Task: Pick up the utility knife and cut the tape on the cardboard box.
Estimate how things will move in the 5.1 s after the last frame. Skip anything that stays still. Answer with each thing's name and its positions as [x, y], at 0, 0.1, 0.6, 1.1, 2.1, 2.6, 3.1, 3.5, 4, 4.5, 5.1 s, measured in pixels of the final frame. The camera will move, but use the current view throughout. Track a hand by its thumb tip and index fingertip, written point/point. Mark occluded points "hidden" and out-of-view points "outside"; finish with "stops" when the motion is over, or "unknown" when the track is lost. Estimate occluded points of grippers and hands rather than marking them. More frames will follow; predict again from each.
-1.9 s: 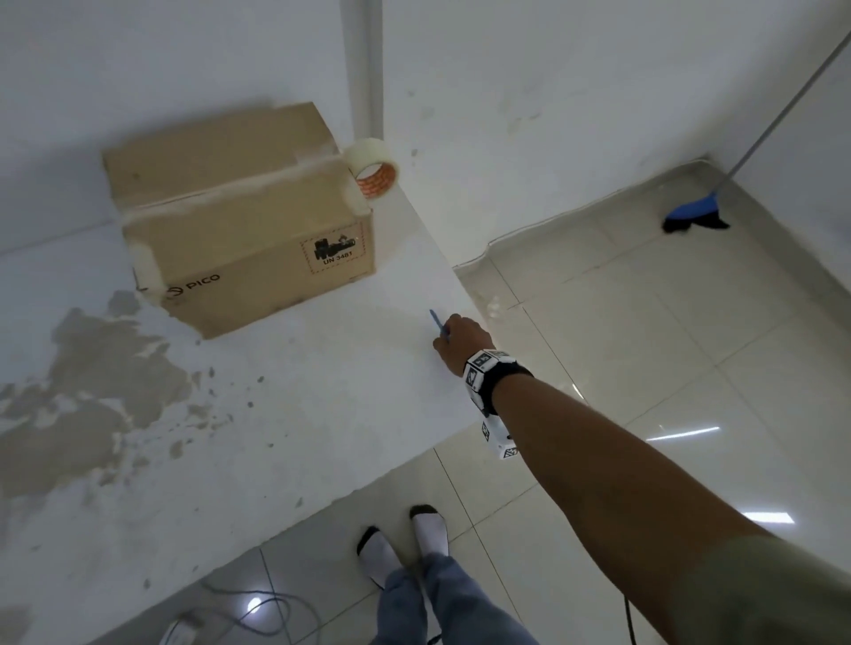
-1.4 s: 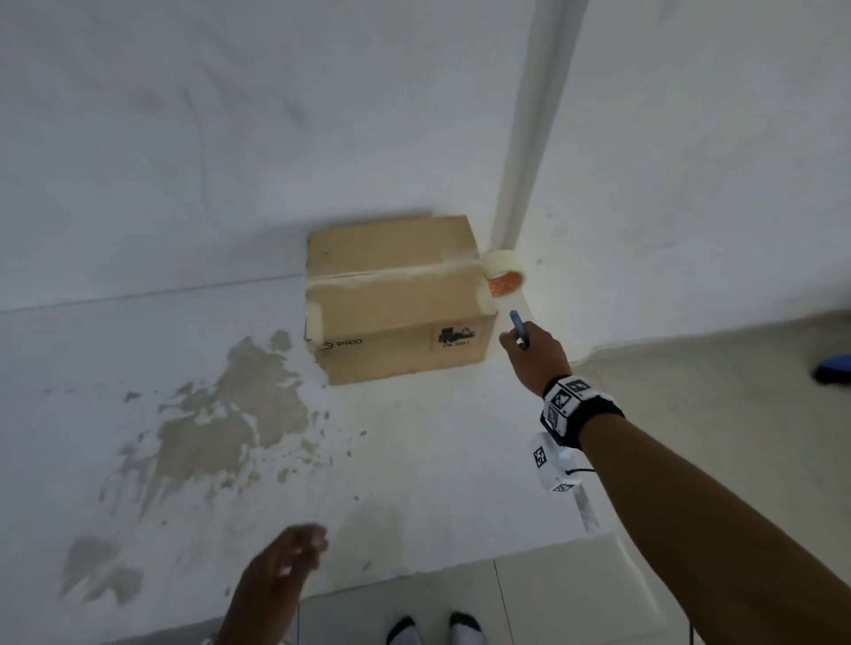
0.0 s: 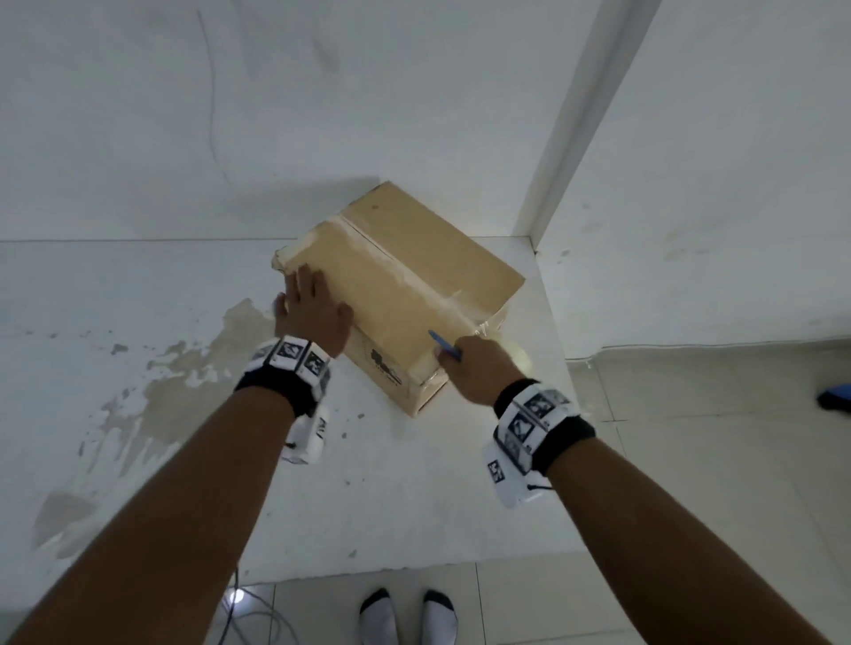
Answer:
blue utility knife: [448, 347] [480, 305] [523, 291] [536, 328] [473, 399] [532, 400] [520, 386] [512, 387] [514, 387] [547, 389] [468, 402]
brown cardboard box: [399, 290] [400, 290] [404, 290] [412, 301] stops
roll of clear tape: [513, 356] [513, 356] [513, 356] [513, 356] [513, 356] [484, 450] [498, 458] [496, 455] [491, 460] [488, 484] [466, 520]
left hand: [345, 302]/[314, 268] [396, 322]/[356, 286] [437, 370]/[406, 326] [414, 380]/[399, 323] [417, 379]/[398, 322] [484, 401]/[474, 419] [470, 384]/[456, 429] [471, 385]/[458, 431] [473, 386]/[465, 432] [467, 398]/[459, 444] [447, 419]/[438, 465]
right hand: [440, 346]/[461, 368] [467, 311]/[483, 328] [488, 309]/[516, 288] [521, 321]/[523, 325] [483, 407]/[470, 420] [520, 383]/[512, 373] [511, 366]/[500, 358] [505, 368]/[493, 360] [508, 369]/[498, 361] [545, 371]/[537, 366] [482, 392]/[460, 384]

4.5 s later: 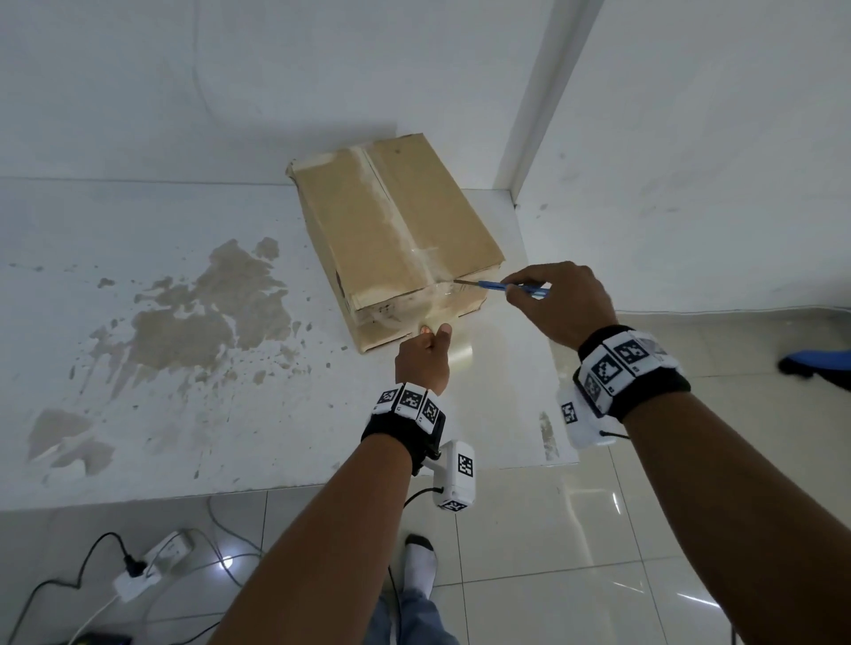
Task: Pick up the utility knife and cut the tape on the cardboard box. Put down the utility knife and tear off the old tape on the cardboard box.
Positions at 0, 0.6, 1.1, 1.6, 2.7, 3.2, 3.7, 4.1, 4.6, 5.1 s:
blue utility knife: [509, 287] [437, 301] [509, 351] [534, 411] [498, 377] stops
roll of clear tape: [449, 343] [429, 359] [432, 355] [441, 372] [431, 366] [433, 360] [432, 361] [430, 356] stops
left hand: [442, 322]/[434, 361] [424, 339]/[414, 377] [424, 339]/[416, 379] [430, 350]/[415, 389] [426, 349]/[404, 391] [430, 344]/[406, 386] [429, 344]/[408, 386] [427, 339]/[407, 382] [422, 337]/[404, 381] [424, 333]/[407, 377]
right hand: [512, 286]/[506, 284] [454, 303]/[435, 300] [511, 351]/[487, 354] [522, 413]/[519, 408] [452, 284]/[446, 282] [445, 292]/[443, 285] [442, 304]/[445, 285] [433, 297]/[444, 286] [429, 296]/[444, 288] [425, 303]/[442, 286]

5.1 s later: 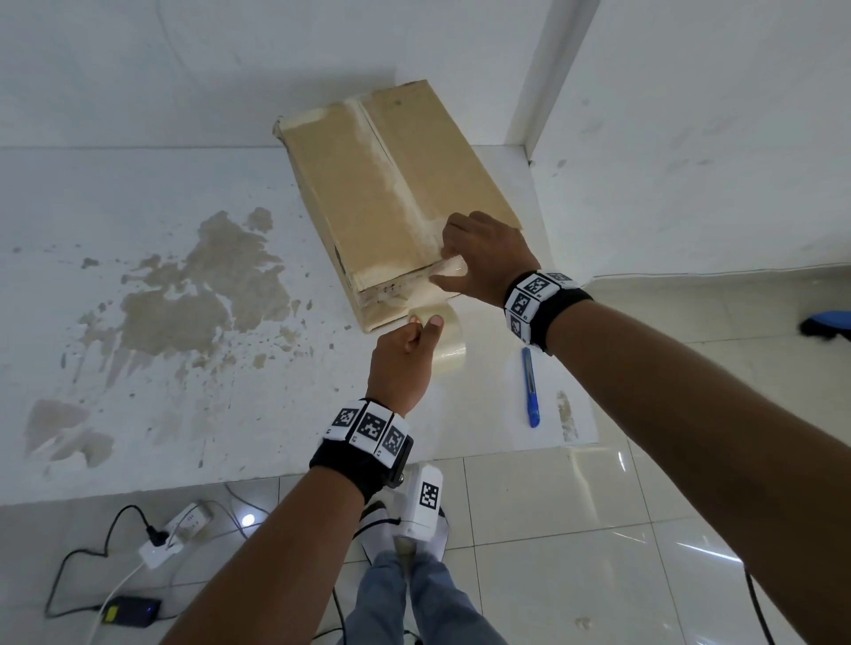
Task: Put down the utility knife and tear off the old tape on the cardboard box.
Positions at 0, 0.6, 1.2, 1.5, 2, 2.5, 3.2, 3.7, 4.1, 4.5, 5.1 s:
right hand: [434, 279]/[452, 260] [459, 266]/[456, 261] [454, 269]/[456, 257] [453, 274]/[456, 257] [458, 266]/[457, 256] [452, 263]/[455, 256] [433, 272]/[453, 258] [465, 259]/[454, 253] [445, 267]/[454, 255] [433, 267]/[453, 252] [422, 272]/[455, 239]

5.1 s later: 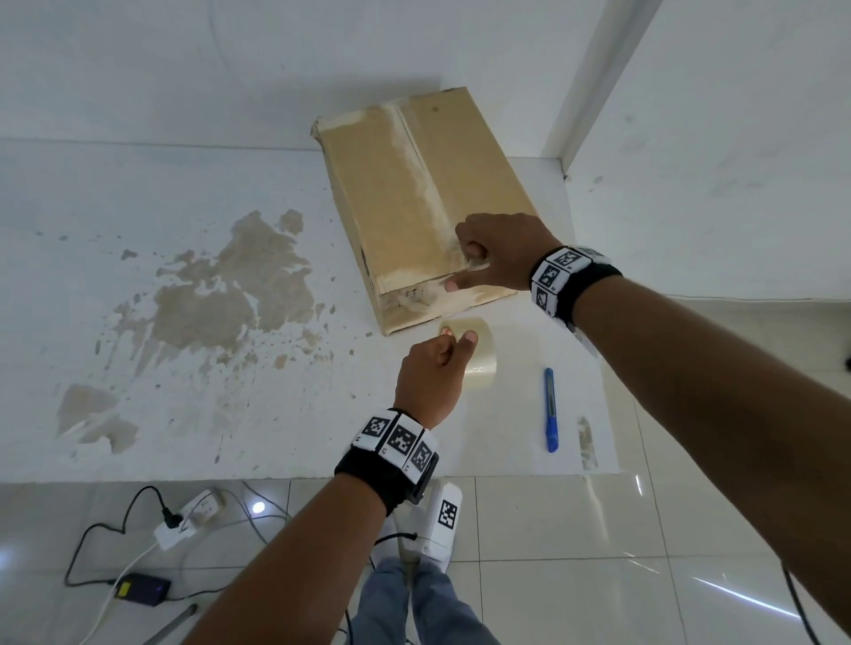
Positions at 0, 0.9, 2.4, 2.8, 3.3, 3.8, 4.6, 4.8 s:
roll of clear tape: [471, 352] [467, 353] [455, 357] [454, 356] [454, 353] [450, 352] [434, 292] [430, 278]
left hand: [470, 332]/[439, 375] [466, 332]/[436, 373] [455, 336]/[425, 379] [453, 332]/[424, 375] [453, 330]/[425, 372] [450, 329]/[420, 372] [420, 277]/[438, 295] [421, 264]/[431, 282]
right hand: [448, 286]/[484, 255] [457, 290]/[468, 255] [476, 290]/[450, 240] [471, 281]/[451, 235] [461, 282]/[450, 236] [469, 287]/[454, 237] [436, 193]/[434, 216] [424, 230]/[432, 184]

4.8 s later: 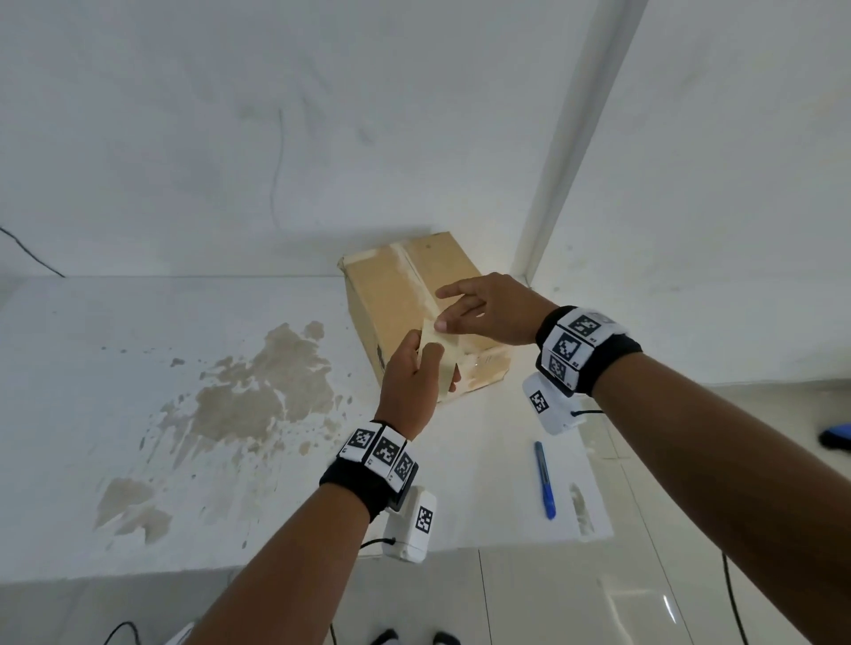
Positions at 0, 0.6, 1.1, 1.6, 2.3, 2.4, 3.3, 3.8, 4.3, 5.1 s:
roll of clear tape: [440, 358] [418, 358] [419, 355] [417, 349] [409, 341] [408, 341] [403, 349] [403, 351] [407, 354] [412, 356]
left hand: [433, 348]/[441, 360] [419, 347]/[428, 355] [411, 334]/[422, 353] [408, 328]/[418, 342] [408, 319]/[413, 328] [407, 316]/[406, 319] [396, 341]/[405, 333] [397, 343]/[408, 337] [396, 347]/[408, 343] [400, 347]/[417, 353]
right hand: [435, 325]/[437, 297] [423, 311]/[425, 315] [417, 305]/[415, 316] [406, 312]/[402, 325] [398, 320]/[421, 292] [397, 320]/[427, 285] [417, 335]/[421, 307] [410, 324]/[417, 319] [410, 323]/[412, 318] [416, 322]/[416, 311]

